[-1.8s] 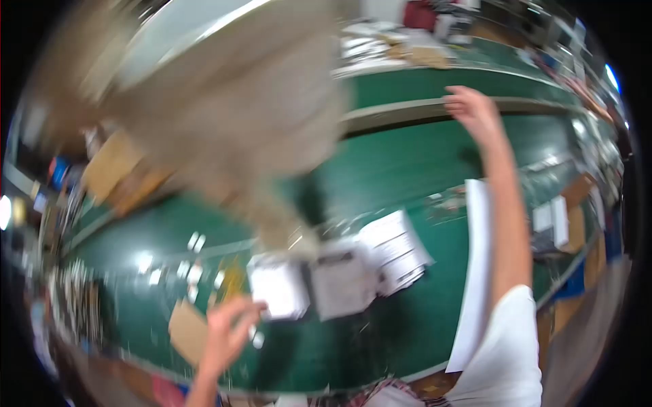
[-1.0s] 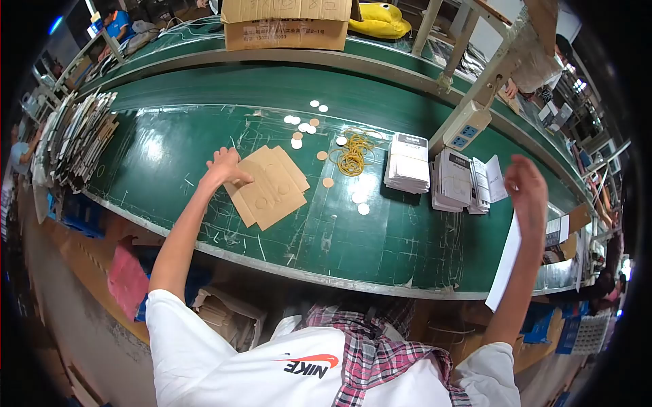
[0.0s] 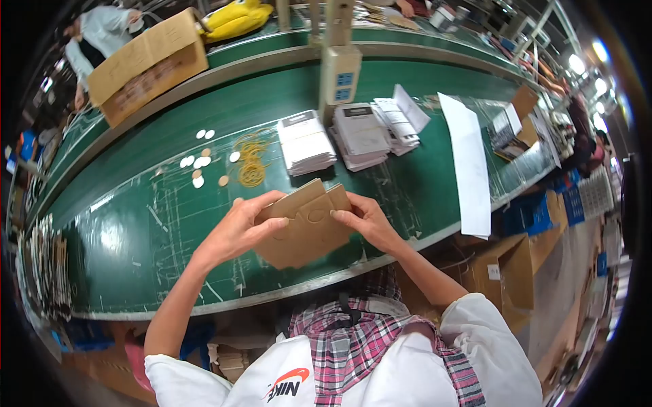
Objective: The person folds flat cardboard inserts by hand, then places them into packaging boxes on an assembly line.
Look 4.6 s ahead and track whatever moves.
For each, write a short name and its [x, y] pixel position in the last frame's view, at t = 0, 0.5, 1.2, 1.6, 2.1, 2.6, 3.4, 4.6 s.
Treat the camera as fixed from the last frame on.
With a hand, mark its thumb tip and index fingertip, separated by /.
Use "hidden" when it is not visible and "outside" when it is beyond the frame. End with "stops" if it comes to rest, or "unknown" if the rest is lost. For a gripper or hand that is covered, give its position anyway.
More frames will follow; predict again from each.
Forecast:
brown die-cut cardboard insert: [304, 225] [353, 230] [380, 241] [377, 238] [378, 223] [369, 200] [363, 228] [357, 216]
left hand: [289, 224]/[289, 208] [325, 219]/[326, 209] [334, 214]/[340, 197] [336, 205]/[343, 194] [343, 200]/[342, 209] [320, 179]/[310, 172] [318, 211]/[335, 190] [319, 187]/[314, 181]
right hand: [337, 215]/[328, 205] [354, 208]/[353, 202] [359, 214]/[346, 211] [354, 212]/[358, 200] [373, 199]/[371, 189] [376, 204]/[374, 192] [365, 194]/[354, 197] [363, 193]/[354, 199]

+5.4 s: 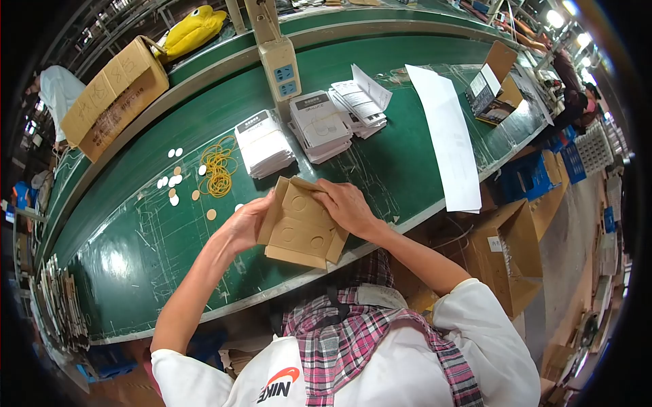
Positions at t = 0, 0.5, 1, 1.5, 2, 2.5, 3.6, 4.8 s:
brown die-cut cardboard insert: [304, 223] [306, 229] [306, 217] [307, 220] [306, 213] [220, 233] [174, 228] [167, 225]
left hand: [271, 189]/[290, 197] [297, 201]/[291, 202] [288, 209]/[290, 206] [287, 211]/[289, 206] [291, 198]/[289, 191] [208, 213]/[207, 215] [165, 225]/[161, 218] [162, 238]/[162, 230]
right hand: [318, 194]/[321, 191] [318, 196]/[323, 197] [320, 188]/[328, 191] [319, 191]/[324, 191] [314, 200]/[317, 190] [222, 217]/[227, 206] [176, 224]/[180, 213] [185, 226]/[183, 209]

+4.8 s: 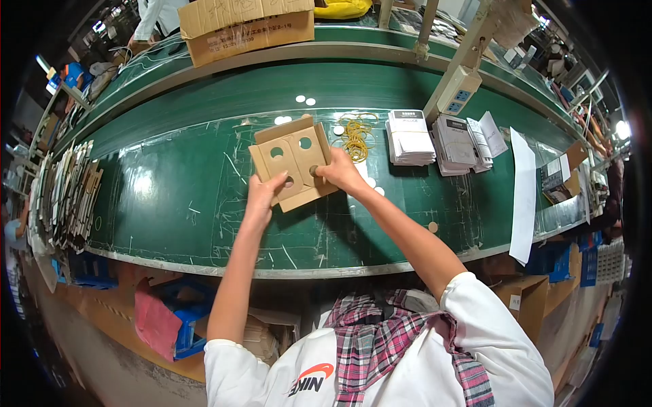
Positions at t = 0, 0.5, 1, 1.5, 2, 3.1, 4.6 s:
brown die-cut cardboard insert: [294, 163] [285, 164] [305, 206] [314, 214] [323, 210] [332, 215] [331, 209]
left hand: [285, 173]/[283, 166] [267, 172]/[274, 165] [269, 184]/[282, 186] [300, 204]/[299, 200] [307, 196]/[310, 193] [324, 217]/[322, 210] [317, 202]/[313, 193]
right hand: [316, 173]/[316, 156] [302, 160]/[306, 156] [314, 191]/[314, 178] [326, 192]/[322, 173] [333, 216]/[332, 198] [342, 212]/[341, 207] [341, 201]/[343, 191]

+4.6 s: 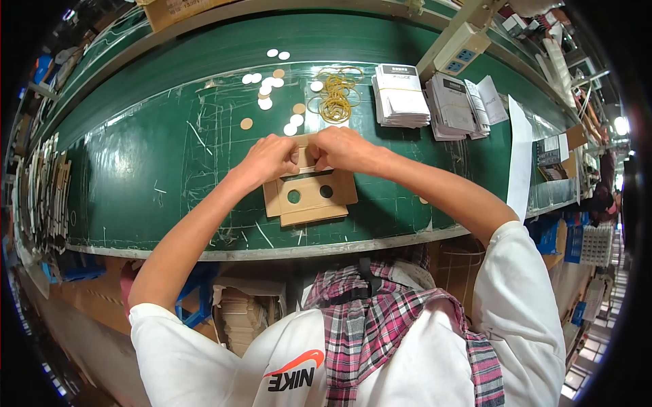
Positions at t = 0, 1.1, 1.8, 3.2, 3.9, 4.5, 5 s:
brown die-cut cardboard insert: [309, 179] [315, 175] [311, 177] [334, 189] [355, 189] [355, 197] [353, 185]
left hand: [292, 171]/[287, 162] [308, 174]/[308, 169] [313, 199]/[313, 195] [313, 215]/[287, 207] [374, 221]/[362, 201] [374, 209]/[371, 203] [385, 195]/[380, 183]
right hand: [320, 169]/[322, 157] [333, 188]/[337, 181] [338, 198]/[337, 194] [392, 197]/[401, 175] [411, 216]/[403, 199] [409, 209]/[404, 203] [423, 195]/[429, 182]

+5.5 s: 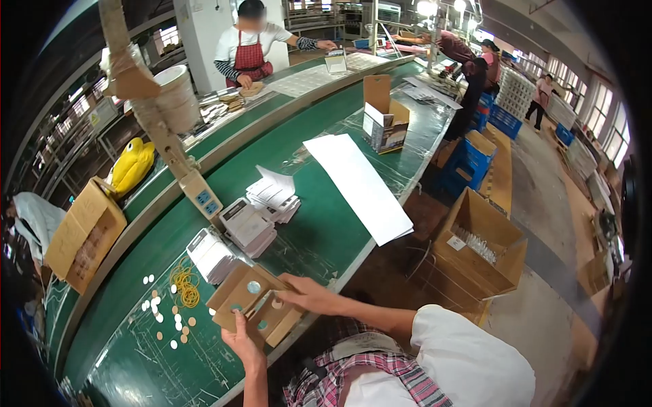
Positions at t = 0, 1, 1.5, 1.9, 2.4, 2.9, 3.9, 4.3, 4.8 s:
brown die-cut cardboard insert: [256, 303] [311, 123] [307, 83] stops
long white paper sheets: [359, 185] [359, 185] [359, 185] [359, 185] [359, 185] [359, 188] [405, 215] [411, 200] [422, 201]
left hand: [237, 313]/[234, 307] [308, 235]/[310, 229] [306, 234]/[309, 228] [309, 235]/[311, 229] [314, 224]/[315, 218] [364, 212]/[356, 204] [377, 187]/[378, 192] [361, 170]/[366, 173] [370, 179]/[371, 181]
right hand: [280, 294]/[277, 285] [313, 109]/[310, 110] [284, 86]/[285, 92] [288, 96]/[285, 99] [364, 156]/[369, 149] [400, 215]/[405, 215] [470, 211]/[459, 214] [475, 185]/[465, 191] [496, 173]/[484, 180]

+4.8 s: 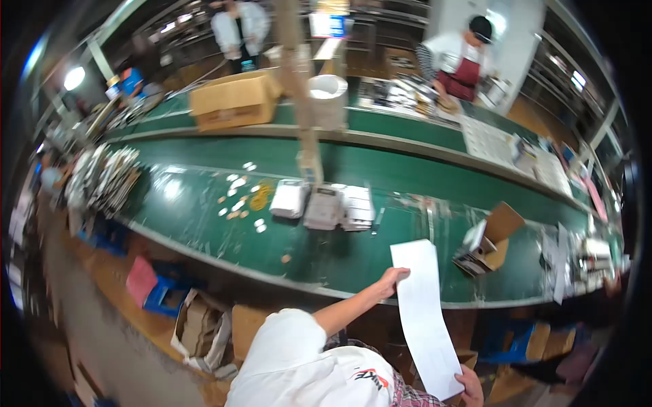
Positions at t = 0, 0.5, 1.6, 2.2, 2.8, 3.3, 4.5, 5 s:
long white paper sheets: [423, 321] [405, 306] [447, 242] [452, 239] [473, 326] outside hidden hidden
left hand: [408, 270]/[410, 271] [372, 261]/[377, 258] [507, 256]/[507, 242] [509, 209]/[505, 202] [538, 306]/[535, 304] unknown
right hand: [455, 376]/[449, 367] [450, 376]/[445, 363] [448, 334]/[449, 321] [474, 324]/[472, 307] [449, 377]/[454, 361] outside unknown

